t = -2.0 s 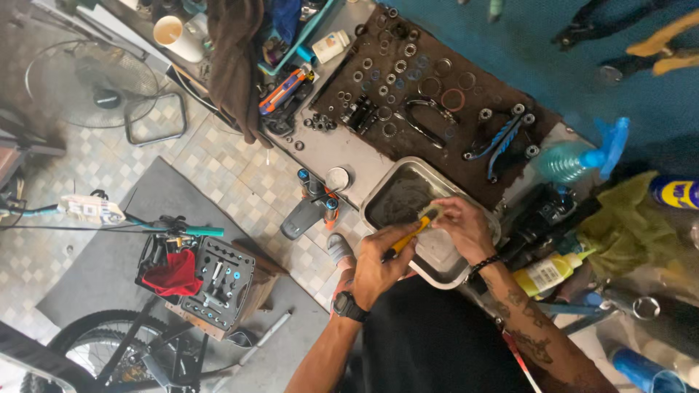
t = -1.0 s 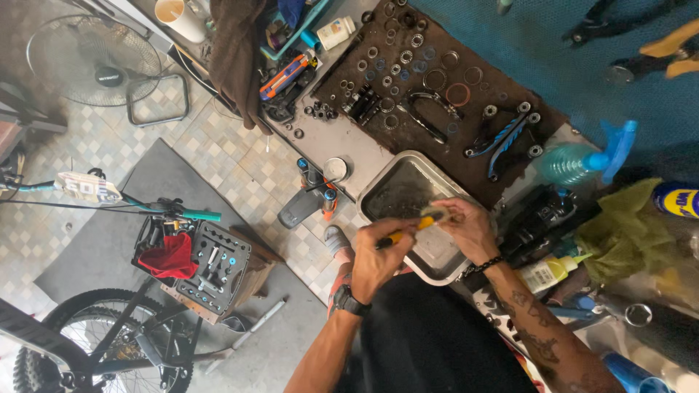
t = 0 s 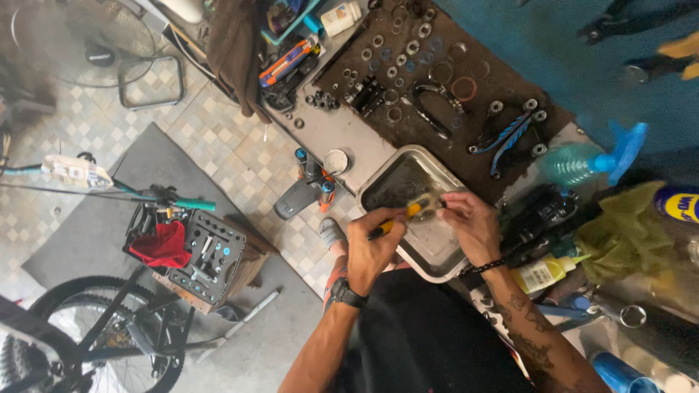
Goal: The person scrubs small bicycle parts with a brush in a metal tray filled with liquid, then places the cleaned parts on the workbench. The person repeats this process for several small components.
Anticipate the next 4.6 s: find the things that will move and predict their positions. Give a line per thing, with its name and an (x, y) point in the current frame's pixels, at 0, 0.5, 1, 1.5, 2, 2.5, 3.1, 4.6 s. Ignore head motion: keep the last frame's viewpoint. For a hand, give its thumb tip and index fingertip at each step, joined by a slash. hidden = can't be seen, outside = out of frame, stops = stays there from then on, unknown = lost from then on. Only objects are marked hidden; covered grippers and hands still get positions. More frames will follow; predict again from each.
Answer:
yellow-handled brush: (402, 215) (402, 214) (402, 218) (398, 225) (386, 208) stops
small black metal bicycle part: (441, 204) (442, 204) (444, 194) (419, 180) (377, 128) (372, 111) hidden hidden
left hand: (401, 220)/(407, 210) (396, 215)/(404, 209) (385, 216)/(398, 212) (386, 225)/(390, 219) (325, 215)/(320, 208) (324, 221)/(319, 232) (307, 208)/(307, 213) (312, 186)/(317, 193)
right hand: (438, 211)/(443, 197) (436, 215)/(444, 195) (442, 203)/(448, 190) (423, 181)/(424, 173) (378, 129)/(379, 122) (369, 112)/(370, 105) (369, 118)/(370, 107) (299, 100)/(299, 89)

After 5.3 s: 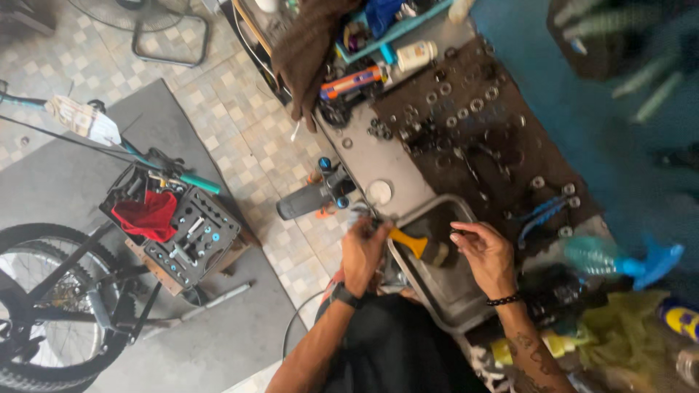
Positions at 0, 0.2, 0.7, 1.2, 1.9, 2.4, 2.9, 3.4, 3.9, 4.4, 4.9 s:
yellow-handled brush: (413, 243) (423, 248) (437, 259) (426, 258) (427, 257) (424, 251) (416, 255) (427, 258) (425, 263) (418, 257) (418, 257)
small black metal bicycle part: (453, 230) (465, 256) (474, 253) (464, 259) (471, 257) (472, 255) (479, 256) (474, 255) (472, 260) (473, 252) (466, 260)
left hand: (391, 223)/(381, 235) (417, 243)/(407, 237) (455, 275)/(456, 259) (448, 274)/(451, 259) (446, 271)/(448, 258) (442, 263)/(445, 250) (434, 265)/(435, 253) (446, 271)/(450, 258) (446, 273)/(449, 261) (430, 266)/(435, 256) (433, 265)/(437, 255)
right hand: (455, 238)/(457, 225) (470, 258)/(475, 248) (466, 260)/(476, 243) (461, 264)/(470, 247) (460, 265)/(472, 245) (471, 261)/(474, 249) (477, 262)/(480, 246) (467, 265)/(479, 252) (469, 267)/(482, 252) (475, 258)/(479, 247) (470, 259)/(470, 251)

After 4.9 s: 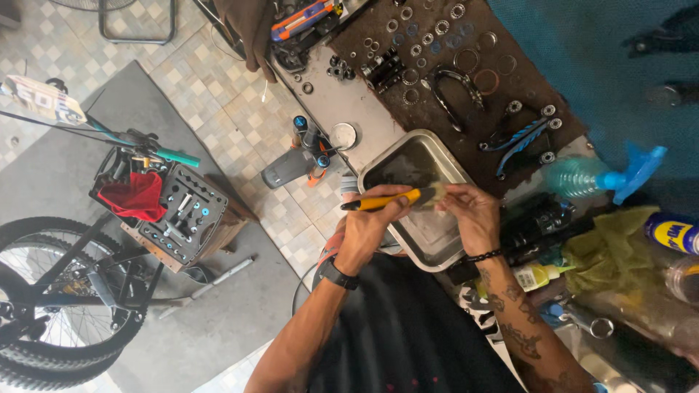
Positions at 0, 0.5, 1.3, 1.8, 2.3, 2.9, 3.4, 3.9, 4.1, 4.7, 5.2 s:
yellow-handled brush: (393, 200) (390, 195) (360, 178) (349, 178) (363, 185) hidden hidden hidden (389, 204) (405, 193) (413, 194)
small black metal bicycle part: (442, 196) (441, 199) (423, 129) outside hidden hidden hidden hidden hidden hidden hidden
small black metal bicycle part: hidden hidden hidden hidden (293, 61) hidden hidden hidden hidden (453, 182) (458, 180)
left hand: (400, 199)/(405, 190) (399, 197)/(407, 186) (363, 181)/(368, 171) (353, 182)/(356, 169) (368, 198)/(364, 178) (327, 242)/(323, 226) (333, 247)/(334, 233) (344, 227)/(347, 216) (385, 208)/(390, 197) (407, 190)/(416, 182) (414, 191)/(422, 184)
right hand: (446, 195)/(446, 187) (449, 199)/(447, 192) (428, 135)/(427, 121) outside (298, 58)/(296, 52) (217, 219)/(212, 209) (284, 219)/(281, 205) (374, 184)/(375, 168) (453, 178)/(447, 165) (451, 194)/(456, 172) (456, 193)/(459, 171)

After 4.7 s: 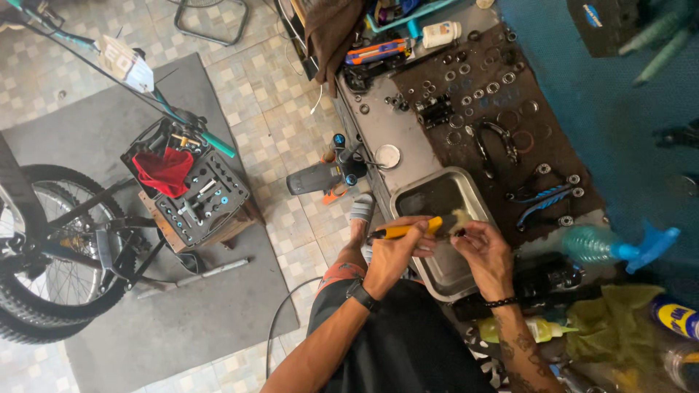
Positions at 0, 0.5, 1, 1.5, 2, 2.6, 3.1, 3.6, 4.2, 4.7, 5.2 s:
yellow-handled brush: (417, 228) (423, 231) (419, 230) (418, 227) (415, 237) (407, 227) (420, 237) (448, 237) (439, 239) (438, 240) (434, 236)
small black metal bicycle part: (459, 231) (464, 230) (463, 227) (466, 222) (458, 122) (425, 57) hidden hidden hidden hidden hidden
small black metal bicycle part: hidden hidden hidden hidden hidden hidden (398, 108) (482, 236) (474, 240) (472, 236) (477, 231)
left hand: (420, 226)/(429, 221) (425, 228)/(433, 225) (423, 228)/(431, 224) (417, 224)/(425, 221) (420, 238)/(421, 226) (413, 227)/(415, 218) (426, 241)/(428, 227) (449, 237)/(455, 230) (446, 239)/(450, 232) (443, 236)/(448, 231) (438, 235)/(442, 230)
right hand: (455, 241)/(463, 223) (460, 241)/(467, 223) (459, 241)/(466, 222) (468, 233)/(471, 222) (460, 131)/(461, 126) (427, 59)/(430, 48) (404, 111)/(406, 102) (472, 245)/(489, 221) (465, 251)/(481, 228) (464, 249)/(479, 230) (470, 247)/(482, 220)

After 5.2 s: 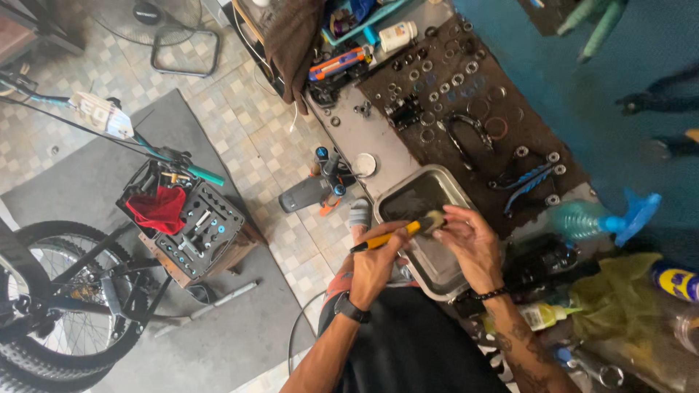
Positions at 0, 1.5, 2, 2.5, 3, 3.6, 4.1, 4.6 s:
yellow-handled brush: (399, 231) (395, 234) (397, 231) (397, 224) (402, 233) (391, 227) (392, 229) (405, 219)
small black metal bicycle part: (442, 221) (442, 221) (441, 222) (441, 219) (437, 143) (378, 69) hidden hidden
small black metal bicycle part: hidden hidden hidden hidden hidden (359, 109) (359, 109) (432, 173)
left hand: (401, 230)/(407, 225) (402, 232)/(408, 224) (402, 229)/(409, 223) (400, 221)/(408, 217) (406, 236)/(407, 222) (395, 230)/(396, 221) (397, 232)/(399, 221) (403, 223)/(408, 203)
right hand: (438, 237)/(446, 210) (439, 236)/(447, 216) (439, 236)/(446, 211) (442, 227)/(446, 208) (439, 152)/(442, 138) (378, 74)/(379, 71) (360, 107)/(356, 102) (429, 178)/(438, 162)

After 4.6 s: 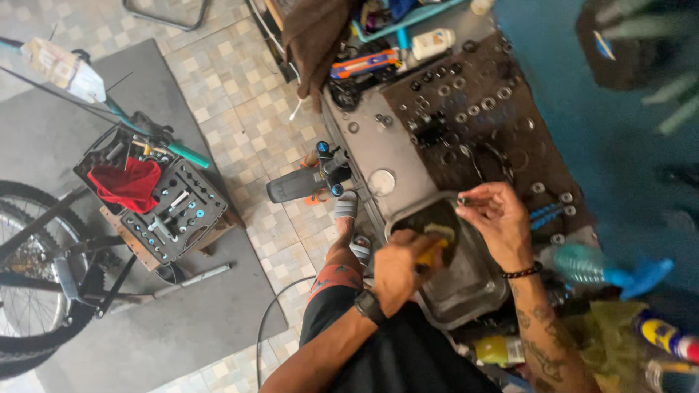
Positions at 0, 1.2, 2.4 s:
yellow-handled brush: (433, 252) (451, 280) (450, 275)
small black metal bicycle part: (461, 201) (469, 262) (466, 258)
left hand: (431, 256)/(438, 236) (461, 279)/(462, 267) (459, 275)/(460, 265)
right hand: (460, 209)/(472, 193) (468, 269)/(482, 251) (468, 269)/(475, 251)

